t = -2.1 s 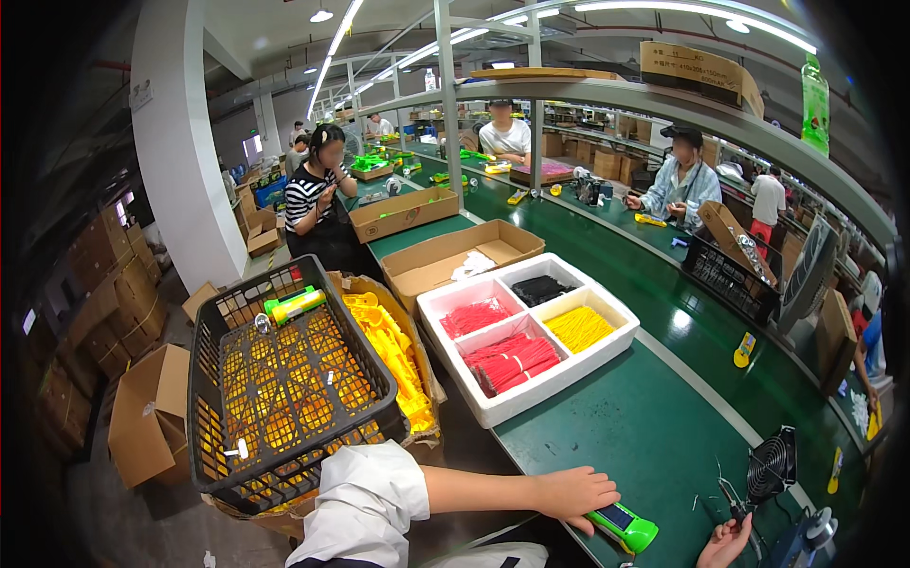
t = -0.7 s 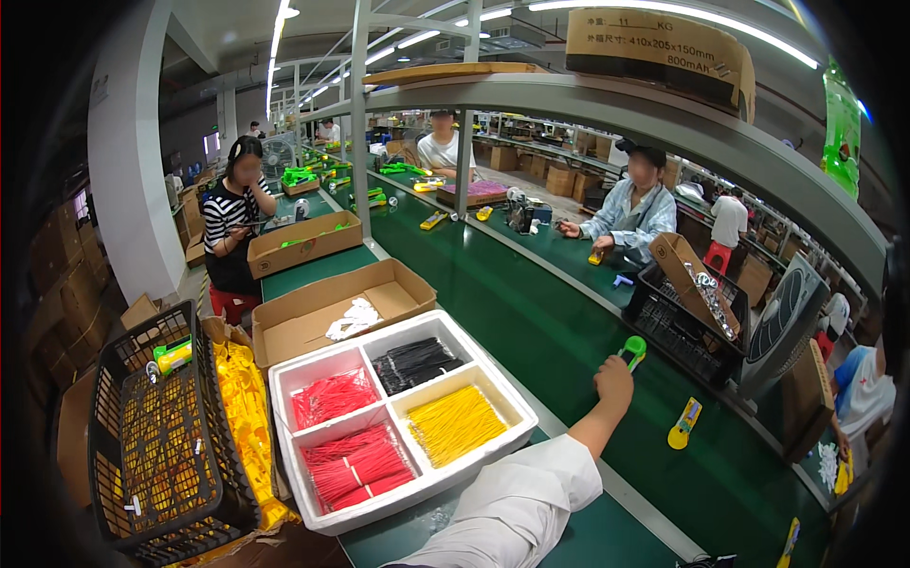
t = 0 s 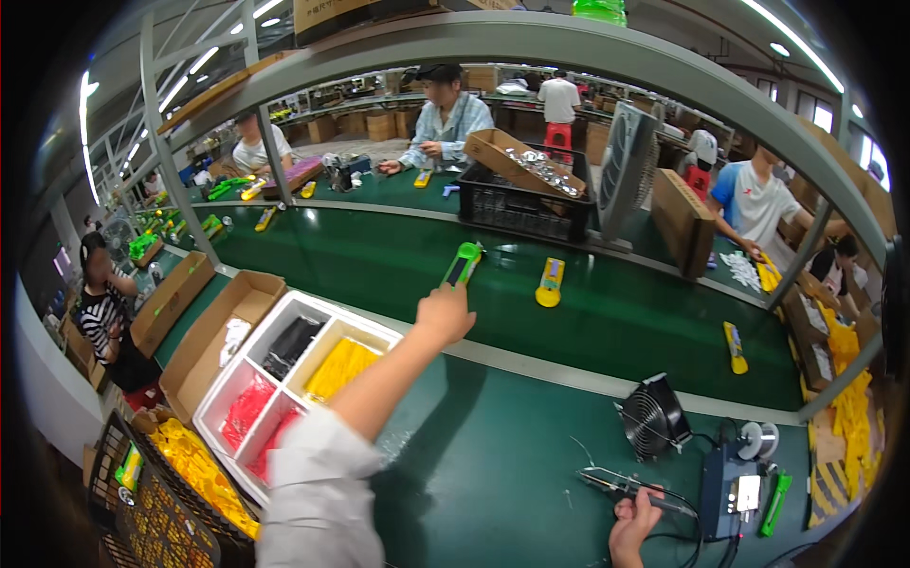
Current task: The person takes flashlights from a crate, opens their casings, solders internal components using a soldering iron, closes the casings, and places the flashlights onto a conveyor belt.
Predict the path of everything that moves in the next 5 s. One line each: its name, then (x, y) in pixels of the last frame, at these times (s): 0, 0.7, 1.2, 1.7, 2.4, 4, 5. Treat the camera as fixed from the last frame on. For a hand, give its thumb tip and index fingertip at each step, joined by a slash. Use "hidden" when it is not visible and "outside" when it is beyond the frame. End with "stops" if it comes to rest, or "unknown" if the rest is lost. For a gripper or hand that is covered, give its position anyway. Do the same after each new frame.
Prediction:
green and yellow flashlight: (461, 268) (407, 288) stops
yellow flashlight body with battery and circuit board: (131, 470) (131, 470) (131, 470) (131, 470) (131, 470) (141, 463) outside
green flashlight cover with solar panel: (125, 467) (125, 467) (125, 467) (125, 467) (125, 467) (135, 459) (267, 507)
soldering iron: (626, 487) (633, 485) (634, 477) hidden hidden hidden (517, 391)
left hand: (471, 319)/(457, 292) outside outside/(216, 556) outside/(226, 564) outside/(229, 565) (141, 484)/(129, 481) outside/(338, 553)
right hand: (647, 490)/(648, 487) (651, 480)/(649, 485) (657, 476)/(650, 482) (667, 471)/(657, 474) (671, 470)/(663, 470) unknown

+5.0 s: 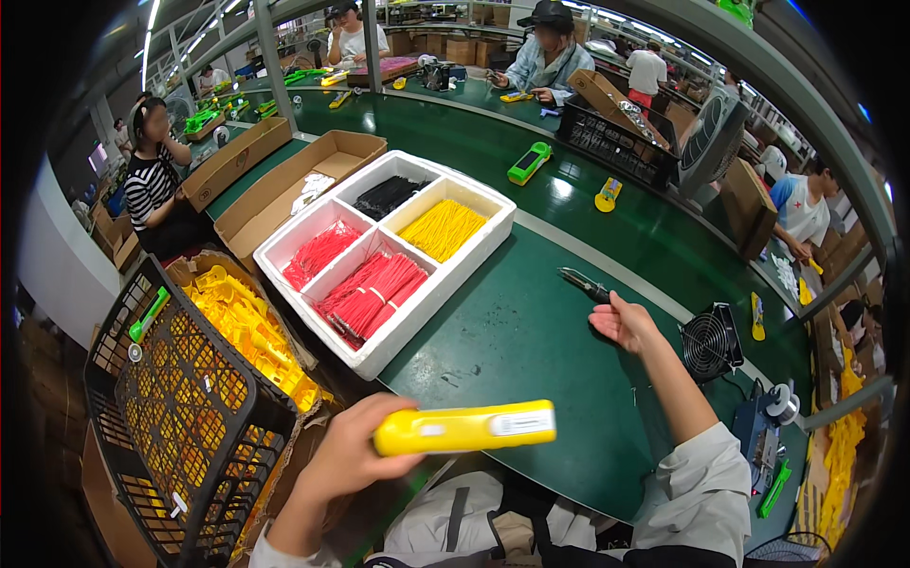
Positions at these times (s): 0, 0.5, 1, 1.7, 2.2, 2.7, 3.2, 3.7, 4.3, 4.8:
yellow flashlight body with battery and circuit board: (466, 427) (567, 385) (536, 440) (533, 446) (529, 444) (523, 443) (571, 415) (571, 415) (573, 423) (558, 425)
green flashlight cover with solar panel: (326, 351) (550, 370) (544, 444) (544, 449) (544, 447) (547, 441) (565, 442) (585, 398) (559, 395) (559, 395)
left hand: (421, 452)/(414, 407) (524, 393)/(517, 362) (501, 397)/(557, 379) (497, 398)/(531, 383) (498, 396)/(533, 385) (572, 360)/(573, 382) (625, 428)/(604, 421) (551, 398)/(554, 386) (555, 394)/(559, 372) (516, 432)/(528, 408)
right hand: (614, 291)/(598, 309) (561, 428)/(577, 372) (569, 441)/(540, 436) (502, 398)/(523, 406) (512, 391)/(535, 401) (582, 404)/(592, 398) (617, 449)/(615, 436) (645, 421)/(630, 414) (617, 441)/(618, 432) (601, 442)/(603, 434)

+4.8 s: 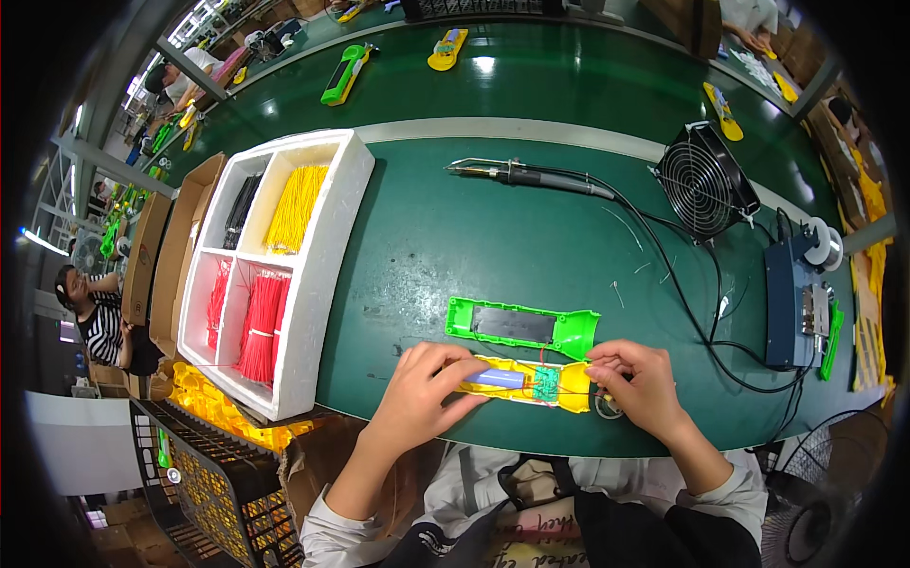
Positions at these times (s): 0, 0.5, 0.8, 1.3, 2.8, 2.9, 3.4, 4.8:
yellow flashlight body with battery and circuit board: (520, 382) (510, 395) (510, 395) (510, 395) (510, 395) (506, 395) (515, 393) (506, 397)
soldering iron: (526, 176) (526, 176) (526, 176) (537, 177) (657, 263) (664, 264) (678, 278) (705, 297)
left hand: (479, 398)/(480, 367) (504, 400)/(498, 359) (520, 213)/(521, 169) (557, 186)/(567, 166) (500, 405)/(509, 393) (497, 419)/(505, 405) (504, 412)/(506, 405) (514, 420)/(511, 410)
right hand: (597, 368)/(596, 355) (595, 381)/(595, 363) (615, 307)/(612, 294) (631, 294)/(625, 285) (684, 246)/(677, 245) (698, 247)/(686, 245) (706, 260)/(684, 261) (728, 288)/(725, 276)

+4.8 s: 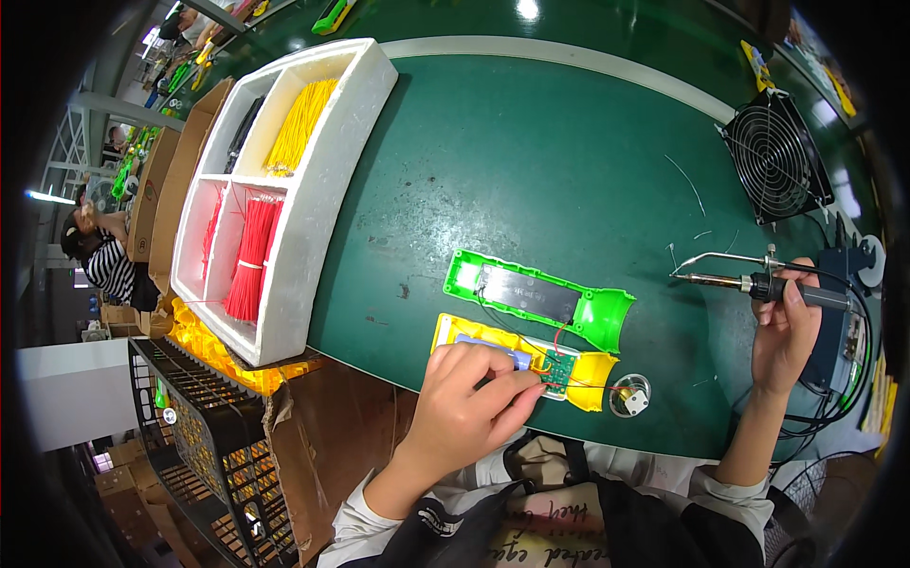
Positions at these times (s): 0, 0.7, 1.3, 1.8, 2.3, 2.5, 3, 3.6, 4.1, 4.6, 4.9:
soldering iron: (764, 287) (761, 285) (769, 285) (775, 276) (773, 281) (756, 329) (676, 385) (668, 386) stops
left hand: (532, 392)/(529, 380) (531, 385)/(528, 374) (525, 385)/(522, 379) (518, 380)/(518, 374) (519, 383)/(519, 377) stops
right hand: (791, 283)/(787, 268) (789, 281)/(786, 268) (794, 284)/(793, 268) (798, 279)/(797, 263) (801, 285)/(796, 268) (784, 325)/(780, 307) (691, 394)/(711, 361) (675, 397)/(697, 365) (670, 401)/(691, 371) stops

